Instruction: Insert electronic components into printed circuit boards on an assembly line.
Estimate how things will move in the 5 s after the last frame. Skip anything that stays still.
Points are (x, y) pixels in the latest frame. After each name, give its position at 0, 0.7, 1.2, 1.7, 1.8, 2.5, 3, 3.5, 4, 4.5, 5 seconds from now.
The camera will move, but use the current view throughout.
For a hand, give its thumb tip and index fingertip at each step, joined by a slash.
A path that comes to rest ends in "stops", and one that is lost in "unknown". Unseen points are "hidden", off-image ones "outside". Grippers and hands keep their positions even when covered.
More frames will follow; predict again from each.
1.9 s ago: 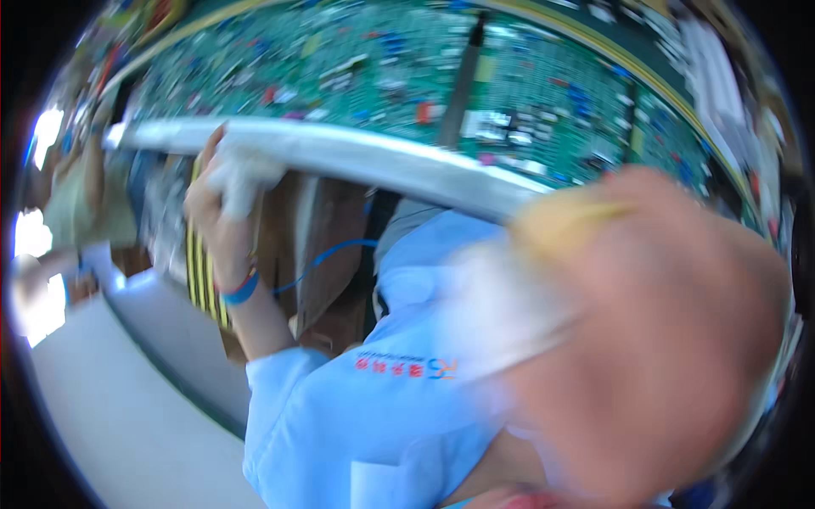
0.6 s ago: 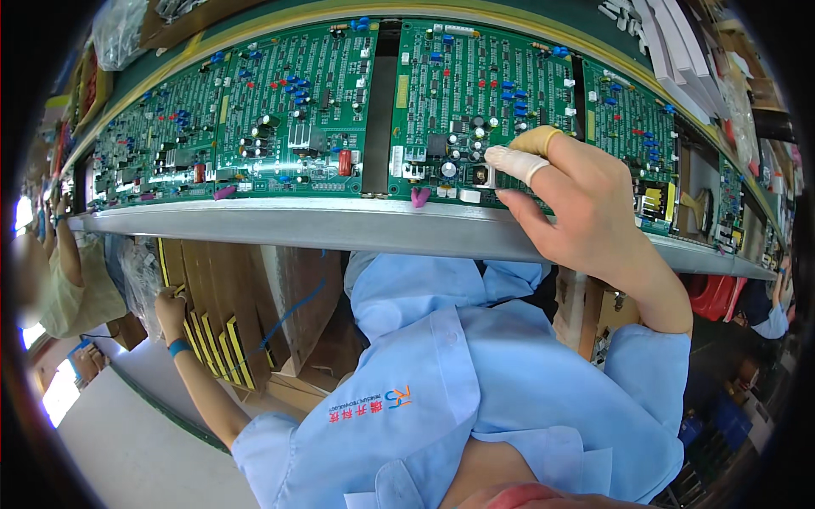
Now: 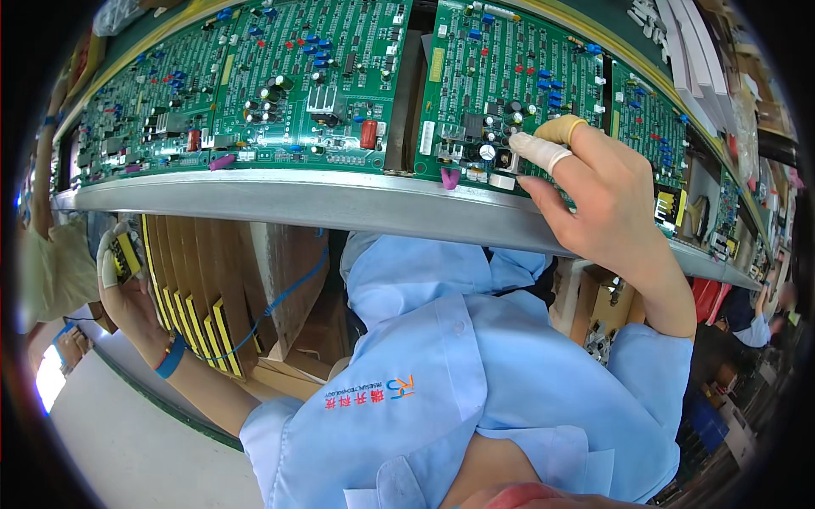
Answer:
yellow and black transformer: (125, 256) (431, 128) (507, 137) (509, 146) (509, 138) (718, 225) stops
green circuit board: (512, 102) (512, 102) (512, 102) (512, 102) (512, 102) (537, 108) (553, 109) (650, 153) (688, 178) (718, 179) (718, 179)
green circuit board: (309, 87) (309, 87) (309, 87) (309, 87) (309, 87) (309, 87) (340, 74) (328, 76) (492, 93) (552, 107) (552, 107)
green circuit board: (172, 99) (172, 99) (172, 99) (172, 99) (172, 99) (172, 99) (198, 90) (188, 91) (304, 73) (366, 72) (366, 72)
left hand: (106, 258)/(110, 235) (469, 194)/(425, 8) (521, 166)/(627, 88) (530, 174)/(638, 129) (514, 165)/(609, 109) (410, 135)/(426, 25) (184, 74)/(180, 42) (210, 65)/(200, 42) (370, 51)/(358, 5) outside outside
right hand: (534, 179)/(527, 145) (640, 101)/(649, 60) (671, 90)/(684, 71) (673, 115)/(686, 95) (673, 113)/(688, 93) (511, 115)/(497, 74) (490, 104)/(480, 99) (585, 131)/(577, 121) (646, 153)/(639, 143) (639, 71)/(637, 66) (578, 0)/outside

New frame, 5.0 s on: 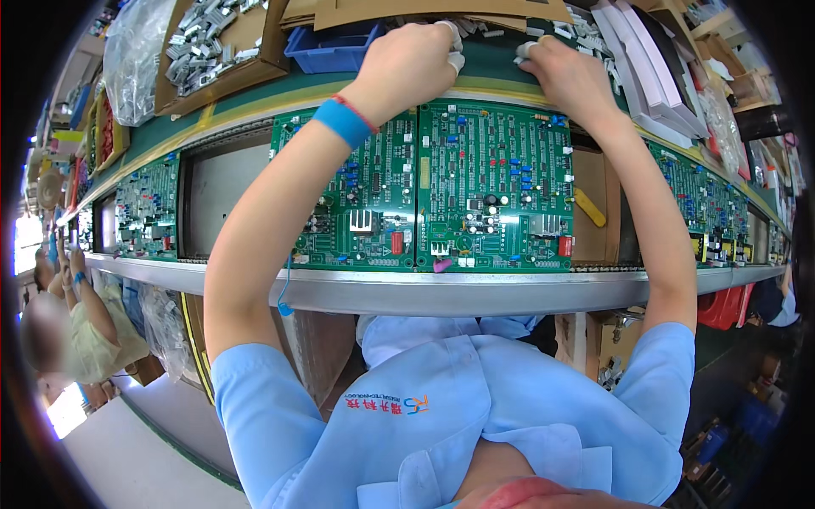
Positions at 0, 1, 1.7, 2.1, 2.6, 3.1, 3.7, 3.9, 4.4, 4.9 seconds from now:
white pin connector: (522, 59) (470, 108) (475, 107) (502, 112) stops
white pin connector: (456, 59) (367, 144) (412, 239) (434, 238) (442, 233) (462, 238) stops
white pin connector: hidden hidden hidden hidden hidden hidden hidden (419, 75) (312, 111) (325, 109)
white pin connector: hidden hidden hidden hidden hidden hidden hidden hidden (271, 175) (312, 218)
left hand: (453, 60)/(448, 48) (353, 157)/(355, 144) (402, 253)/(392, 256) (440, 238)/(422, 255) (442, 234)/(421, 246) (433, 42)/(434, 36) (435, 33)/(422, 33) (349, 17)/(349, 14) (239, 199)/(241, 190) (272, 234)/(268, 241)
right hand: (527, 63)/(529, 55) (487, 106)/(490, 103) (487, 107)/(491, 101) (525, 59)/(527, 50) (537, 51)/(539, 49) (542, 59)/(541, 52) (539, 64)/(537, 52) (428, 72)/(417, 56) (313, 105)/(310, 100) (351, 95)/(340, 74)

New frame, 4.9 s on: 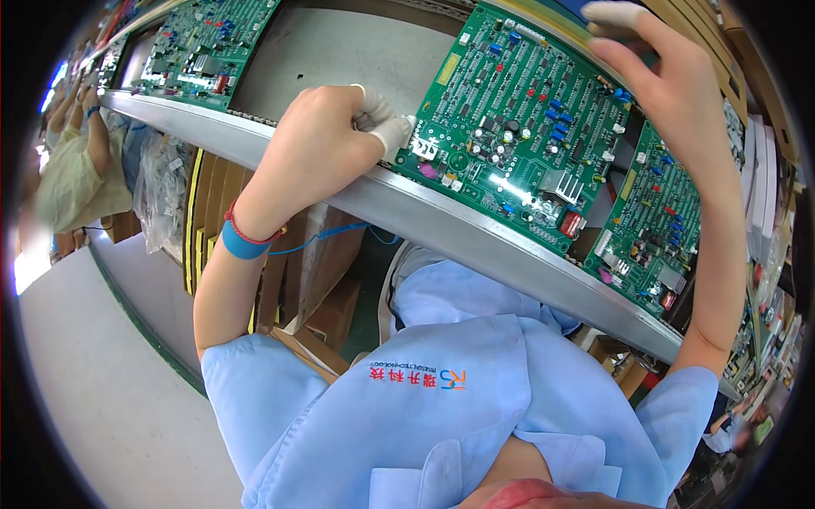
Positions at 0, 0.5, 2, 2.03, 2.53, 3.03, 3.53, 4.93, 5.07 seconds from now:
white pin connector: (407, 125) (416, 125) (457, 138) stops
black box-shaped component: hidden hidden hidden hidden (733, 240) (654, 263) (645, 256) (655, 247) (655, 247)
small aluminium heat sink: hidden hidden hidden hidden (642, 95) (660, 198) (663, 231) hidden hidden
left hand: (395, 126)/(378, 131) (394, 126)/(366, 128) outside outside (624, 92)/(626, 49) (614, 171)/(637, 149) (619, 207)/(649, 193) (614, 251)/(660, 252) (617, 250)/(663, 249)
right hand: (605, 52)/(599, 23) (703, 152)/(704, 123) (769, 209)/(774, 200) (772, 215)/(777, 206) (726, 255)/(736, 229) (641, 270)/(657, 253) (638, 262)/(652, 248) (676, 259)/(691, 236) (680, 257)/(696, 234)

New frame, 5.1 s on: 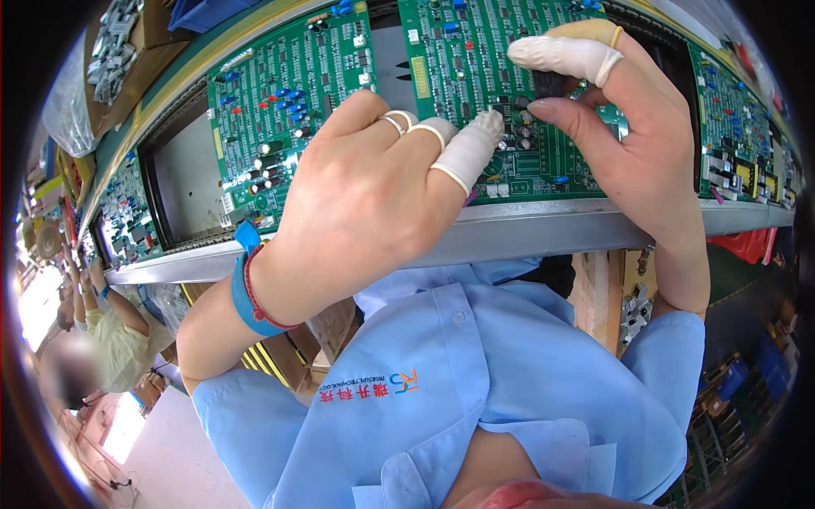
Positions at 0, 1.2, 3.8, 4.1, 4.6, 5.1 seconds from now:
black box-shaped component: (551, 84) (256, 168) (265, 165) stops
small aluminium heat sink: hidden hidden (233, 186) (230, 179) (237, 212) (218, 217)
left hand: (440, 167)/(494, 120) (103, 74)/(107, 63) (243, 196)/(244, 142) (242, 175)/(246, 125) (241, 203)/(247, 156) (173, 109)/(165, 48)
right hand: (552, 106)/(527, 58) (276, 166)/(231, 160) unknown

